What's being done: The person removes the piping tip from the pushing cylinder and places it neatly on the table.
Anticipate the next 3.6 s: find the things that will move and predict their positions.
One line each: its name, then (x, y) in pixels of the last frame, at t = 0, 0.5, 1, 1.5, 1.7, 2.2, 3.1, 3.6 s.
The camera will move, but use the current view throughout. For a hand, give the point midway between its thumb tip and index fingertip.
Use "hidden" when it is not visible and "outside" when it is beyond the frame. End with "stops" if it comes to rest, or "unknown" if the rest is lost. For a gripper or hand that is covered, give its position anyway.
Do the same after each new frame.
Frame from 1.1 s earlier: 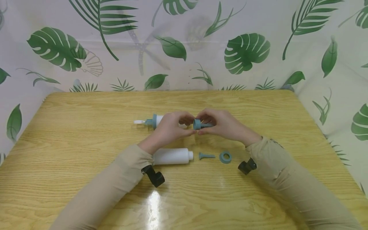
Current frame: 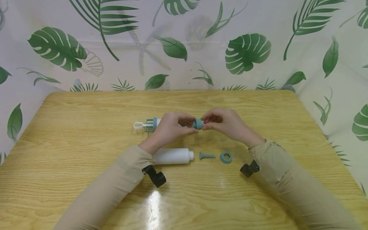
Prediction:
blue-grey piping tip: (202, 125) (195, 124) (197, 124) (200, 122) (202, 121) (206, 118) (206, 125) (207, 129)
blue-grey screw collar ring: (198, 124) (199, 124) (203, 123) (215, 123) (219, 122) (224, 122) (222, 126) (222, 128)
left hand: (202, 124) (202, 125) (201, 124) (203, 123) (205, 122) (210, 118) (208, 126) (207, 130)
right hand: (207, 123) (206, 124) (210, 123) (219, 122) (223, 122) (227, 122) (224, 124) (223, 127)

